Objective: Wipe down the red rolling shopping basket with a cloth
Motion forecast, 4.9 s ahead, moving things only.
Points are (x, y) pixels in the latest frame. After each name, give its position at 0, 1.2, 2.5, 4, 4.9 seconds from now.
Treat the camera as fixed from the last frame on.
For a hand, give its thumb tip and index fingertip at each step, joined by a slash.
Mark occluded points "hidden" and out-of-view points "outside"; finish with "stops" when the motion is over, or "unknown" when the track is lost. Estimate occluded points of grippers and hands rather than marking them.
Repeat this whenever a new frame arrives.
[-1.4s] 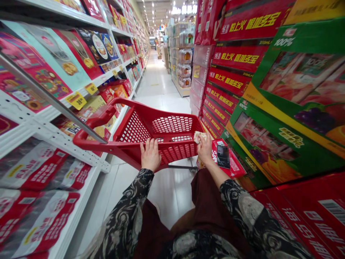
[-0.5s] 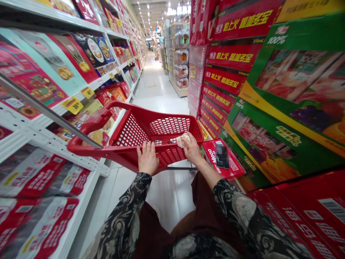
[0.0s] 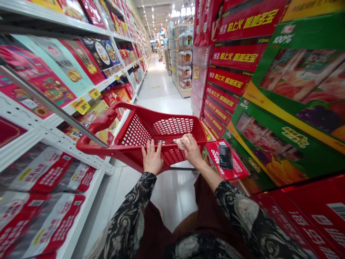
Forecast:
crumpled white cloth: (182, 142) (200, 139) (184, 135) (190, 137) (177, 135)
left hand: (161, 156)/(160, 142) (162, 156)/(161, 142) (161, 155)/(159, 142) (158, 157)/(156, 142) (151, 153)/(151, 140)
right hand: (188, 148)/(181, 140) (203, 144)/(199, 135) (186, 144)/(179, 137) (193, 140)/(187, 135) (179, 138)/(174, 134)

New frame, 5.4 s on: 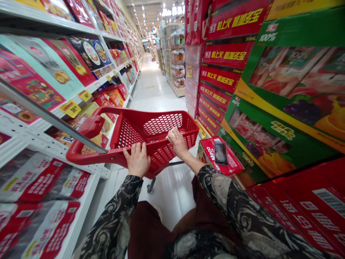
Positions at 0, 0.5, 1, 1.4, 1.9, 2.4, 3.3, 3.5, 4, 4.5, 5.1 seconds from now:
red rolling shopping basket: (148, 140) (149, 138) (151, 141) (146, 149) (152, 154) (149, 154) (152, 154) (149, 152) stops
crumpled white cloth: (171, 136) (164, 135) (159, 140) (155, 144) (80, 147) (98, 164) (130, 178) (123, 170) (137, 182) (144, 174) (140, 165)
left hand: (148, 155)/(145, 142) (149, 154)/(147, 141) (142, 158)/(141, 144) (104, 167)/(94, 152) (107, 180)/(96, 162) (103, 185)/(93, 168) (107, 190)/(92, 175) (111, 195)/(96, 182) (125, 196)/(119, 179) (132, 191)/(123, 177) (139, 187)/(134, 174)
right hand: (172, 139)/(168, 135) (162, 138)/(159, 134) unknown

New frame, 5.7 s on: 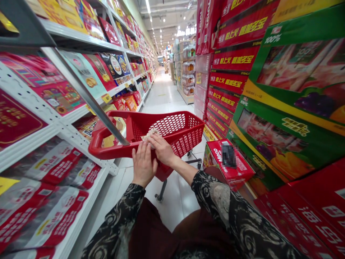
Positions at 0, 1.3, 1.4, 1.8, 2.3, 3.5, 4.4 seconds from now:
red rolling shopping basket: (159, 139) (160, 139) (161, 139) (161, 136) (163, 136) (163, 141) (169, 140)
crumpled white cloth: (151, 135) (161, 137) (165, 137) (166, 133) (170, 131) (154, 139) (174, 130)
left hand: (154, 158)/(150, 143) (157, 152)/(157, 141) (155, 152)/(156, 140) (130, 147)/(127, 138) (145, 147)/(142, 140) (154, 144)/(147, 130) (159, 147)/(151, 130)
right hand: (154, 144)/(147, 138) (167, 143)/(157, 134) (171, 141)/(162, 132) (169, 141)/(162, 129) (172, 139)/(166, 126) (165, 147)/(153, 136) (181, 131)/(174, 123)

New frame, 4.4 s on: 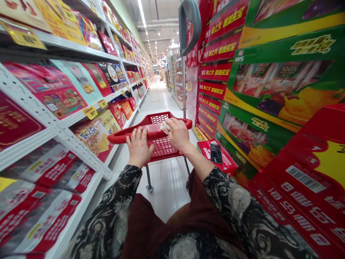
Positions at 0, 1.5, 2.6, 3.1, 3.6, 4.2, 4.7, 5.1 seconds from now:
crumpled white cloth: (165, 127) (165, 122) (142, 120) (144, 122) (144, 127) (146, 129) (162, 127) (159, 125)
left hand: (152, 143)/(146, 128) (150, 146)/(144, 130) (144, 119)/(143, 114) (142, 127)/(142, 124) (143, 133)/(144, 125) (144, 133)/(145, 125) (158, 132)/(162, 124) (155, 130)/(159, 123)
right hand: (171, 128)/(165, 122) (170, 132)/(163, 120) (150, 125)/(147, 112) (170, 125)/(167, 116) (175, 130)/(171, 121) (172, 135)/(168, 122) stops

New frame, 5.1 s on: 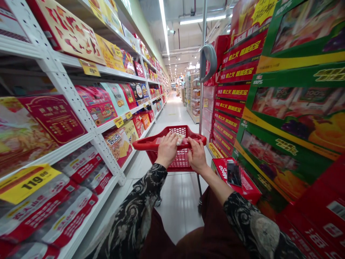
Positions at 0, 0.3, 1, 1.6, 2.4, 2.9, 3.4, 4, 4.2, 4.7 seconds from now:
crumpled white cloth: (179, 139) (171, 139) (161, 139) (155, 138) (157, 140) (157, 140) (161, 143) (162, 142) (170, 143) (174, 143)
left hand: (176, 143)/(179, 137) (168, 143)/(170, 138) (161, 143)/(162, 137) (156, 141)/(158, 137) (156, 145)/(157, 141) (157, 145)/(158, 139) (161, 147)/(163, 141) (159, 144)/(161, 145) (168, 147)/(169, 144) (171, 146)/(174, 140)
right hand: (191, 151)/(188, 138) (191, 150)/(187, 137) (190, 150)/(186, 137) (194, 149)/(191, 136) (192, 145)/(191, 136) (183, 144)/(181, 136) (178, 147)/(174, 138) (178, 150)/(177, 138) (184, 146)/(183, 136) (183, 144)/(179, 140)

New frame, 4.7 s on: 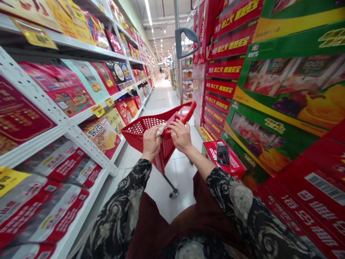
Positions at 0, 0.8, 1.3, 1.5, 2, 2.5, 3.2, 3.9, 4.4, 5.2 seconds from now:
red rolling shopping basket: (157, 137) (157, 130) (155, 128) (154, 129) (155, 130) (157, 131) (156, 129) (154, 130) (153, 129) (149, 130)
crumpled white cloth: (161, 130) (169, 127) (175, 124) (163, 129) (160, 131) (162, 133) (154, 131) (160, 128) (167, 126) (169, 128)
left hand: (158, 133)/(161, 127) (166, 134)/(171, 124) (170, 132)/(175, 123) (162, 134)/(165, 125) (159, 135)/(162, 128) (158, 138)/(161, 130) (154, 135)/(156, 128) unknown
right hand: (171, 130)/(166, 127) (191, 121)/(187, 115) (185, 121)/(183, 116) (184, 121)/(183, 116) (180, 126)/(177, 123) (184, 124)/(180, 121) (176, 122)/(173, 119) (175, 121)/(173, 117) (165, 135)/(168, 122) (172, 134)/(167, 130)

